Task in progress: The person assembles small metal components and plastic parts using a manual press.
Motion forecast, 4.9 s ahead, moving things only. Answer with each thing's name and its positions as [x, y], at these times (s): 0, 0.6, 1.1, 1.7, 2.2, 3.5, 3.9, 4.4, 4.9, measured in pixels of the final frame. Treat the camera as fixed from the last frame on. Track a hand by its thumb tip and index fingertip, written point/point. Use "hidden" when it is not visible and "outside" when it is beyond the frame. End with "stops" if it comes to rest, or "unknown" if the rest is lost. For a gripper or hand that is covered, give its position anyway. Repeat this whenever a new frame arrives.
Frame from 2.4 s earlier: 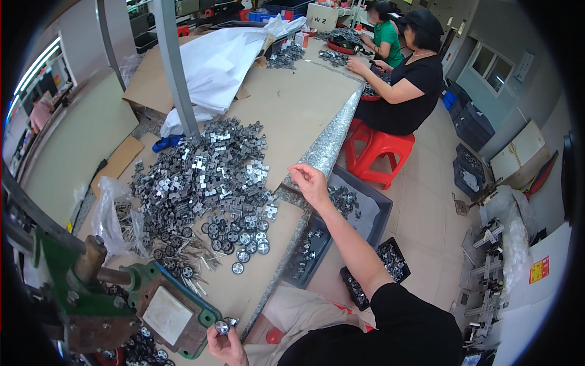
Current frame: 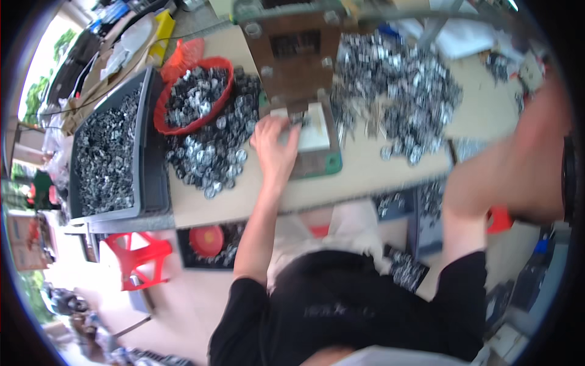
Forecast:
metal press lever with red knob: [457, 16] [511, 201] outside outside outside outside outside outside hidden
two-wheel axle and bracket assembly: [296, 120] [347, 127] [330, 120] hidden hidden hidden hidden hidden hidden
small black and silver wheel: hidden hidden hidden hidden hidden [339, 187] [348, 201] [346, 202] [362, 205]
left hand: [307, 132]/[299, 125] [345, 134]/[337, 124] [328, 127]/[322, 116] [218, 58]/[208, 48] [258, 120]/[257, 110] [332, 179]/[337, 172] [346, 204]/[351, 190] [344, 204]/[349, 191] [355, 209]/[365, 191]

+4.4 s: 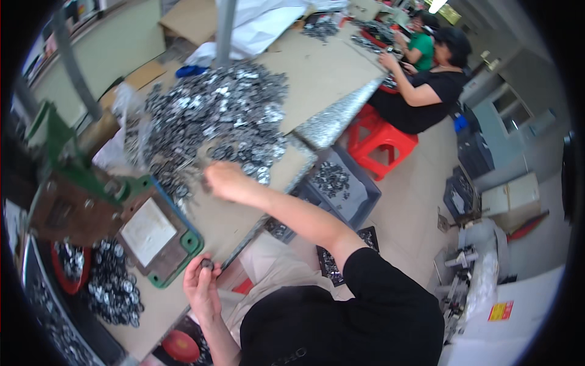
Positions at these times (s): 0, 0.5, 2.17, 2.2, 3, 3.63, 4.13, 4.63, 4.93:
small black and silver wheel: [207, 265] [213, 257] stops
thin metal axle pin: hidden [219, 236] [217, 255] [217, 255] [223, 249] [222, 246] [222, 247] [223, 252] [224, 252]
small gray bracket: hidden hidden hidden hidden [241, 171] [229, 225] [230, 228] [233, 240] [234, 239]
left hand: [206, 269]/[200, 257] [211, 266]/[205, 245] [217, 264]/[208, 253] [215, 265]/[207, 253] [215, 262]/[209, 249] [218, 260]/[210, 249] [221, 261]/[209, 250] [219, 263]/[208, 250] [223, 265]/[211, 253]
right hand: [216, 186]/[215, 180] [220, 225]/[213, 220] [219, 255]/[210, 241] [217, 257]/[207, 240] [247, 167]/[239, 157] [237, 224]/[228, 218] [237, 230]/[229, 220] [236, 244]/[225, 230] [237, 246]/[225, 235]

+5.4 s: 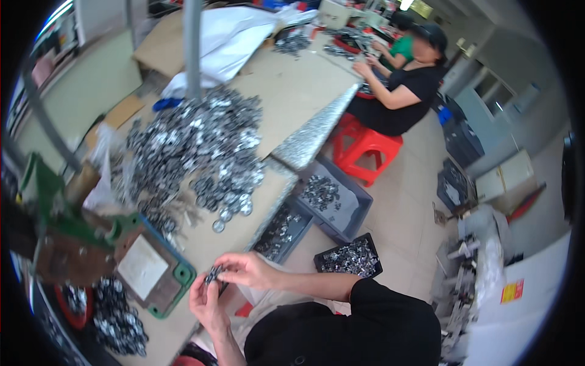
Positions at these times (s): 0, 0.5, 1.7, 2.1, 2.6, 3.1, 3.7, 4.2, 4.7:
small black and silver wheel: [208, 279] hidden hidden hidden hidden [216, 274] [221, 276] stops
small gray bracket: [215, 273] [216, 272] [204, 276] [206, 276] [207, 280] [222, 267] [228, 268] stops
small black and silver wheel: [218, 226] [218, 226] hidden hidden hidden [234, 248] [234, 256] stops
left hand: [212, 283]/[204, 272] [216, 280]/[207, 264] [201, 280]/[198, 272] [202, 281]/[200, 272] [205, 282]/[203, 275] [221, 273]/[217, 266] [229, 275]/[226, 268] stops
right hand: [224, 275]/[215, 265] [225, 272]/[218, 265] [217, 227]/[212, 221] [224, 245]/[222, 243] [220, 246]/[212, 238] [241, 251]/[223, 246] [240, 261]/[222, 254] stops

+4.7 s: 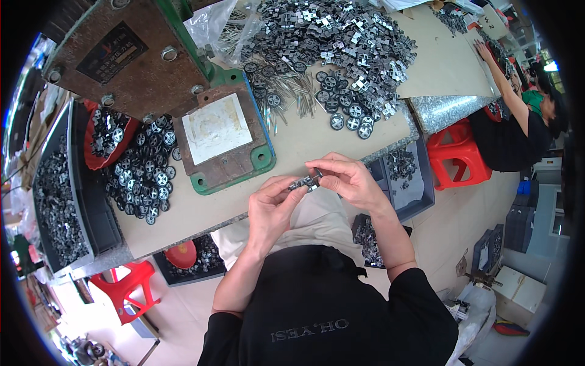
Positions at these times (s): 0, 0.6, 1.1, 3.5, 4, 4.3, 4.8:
small black and silver wheel: [292, 187] [279, 183] hidden hidden hidden hidden hidden
small gray bracket: [307, 182] [290, 178] [263, 165] [106, 125] hidden hidden hidden
small black and silver wheel: [317, 173] [292, 163] [253, 160] [103, 123] [118, 137] stops
left hand: [302, 189]/[301, 179] [286, 185]/[284, 172] [260, 173]/[257, 163] [116, 130]/[103, 130] [158, 160]/[146, 154] [149, 165]/[137, 157] [259, 195]/[262, 177]
right hand: [322, 183]/[310, 166] [303, 187]/[304, 178] [294, 183]/[288, 160] unknown

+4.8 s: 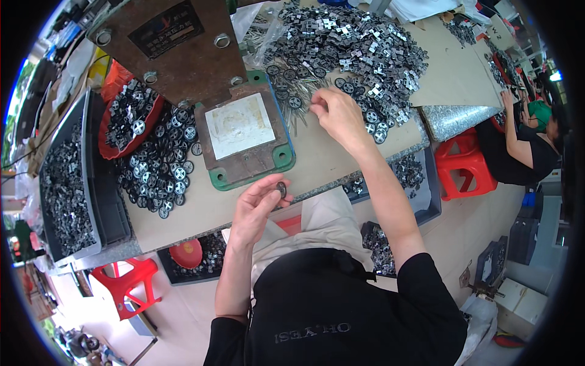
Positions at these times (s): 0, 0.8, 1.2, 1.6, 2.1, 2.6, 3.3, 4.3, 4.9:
small black and silver wheel: [281, 189] [280, 188] [281, 187] [291, 187] stops
thin metal axle pin: hidden hidden [315, 127] [301, 174] [302, 183] [305, 186] hidden [304, 183] [308, 180]
small black and silver wheel: [356, 126] [356, 126] [356, 126] [356, 126] [356, 126] [356, 126] [354, 128] [341, 126] [341, 126]
left hand: [276, 192]/[280, 176] [275, 192]/[280, 174] [277, 192]/[279, 174] [283, 193]/[288, 172] [291, 195]/[291, 174] [298, 197]/[294, 176] [288, 191]/[289, 171] [288, 193]/[290, 176] [293, 193]/[292, 175]
right hand: [315, 106]/[318, 102] [319, 123]/[325, 123] [328, 132]/[327, 130] [306, 177]/[304, 168] [304, 185]/[306, 179] [311, 183]/[308, 183] [353, 131]/[357, 119] [349, 40]/[348, 22] [345, 136]/[343, 114]

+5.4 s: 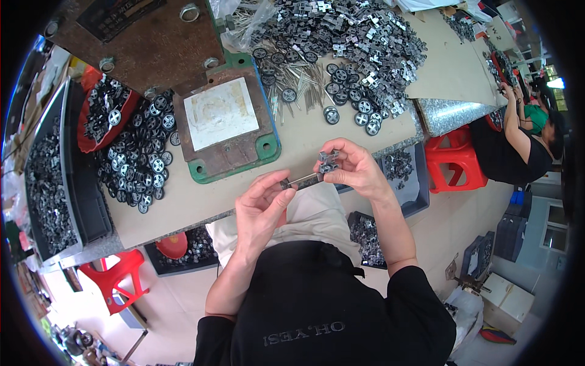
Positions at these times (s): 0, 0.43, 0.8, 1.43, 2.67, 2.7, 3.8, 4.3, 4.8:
small black and silver wheel: [285, 184] [286, 183] [286, 185] [287, 187] [288, 186] [288, 187] [289, 188] [298, 190] [302, 185]
small gray bracket: [327, 162] [325, 162] [324, 163] [323, 163] [321, 169] [321, 168] [316, 168] [319, 173] [315, 175]
left hand: [290, 192]/[286, 173] [293, 192]/[288, 172] [292, 193]/[288, 173] [292, 195]/[288, 173] [293, 193]/[289, 175] [294, 194]/[290, 175] [291, 193]/[287, 175] [300, 194]/[297, 174] [298, 190]/[301, 174]
right hand: [326, 177]/[320, 152] [323, 177]/[316, 153] [323, 177]/[316, 155] [323, 179]/[315, 155] [320, 179]/[314, 151] [319, 179]/[314, 151] [313, 181]/[313, 145] stops

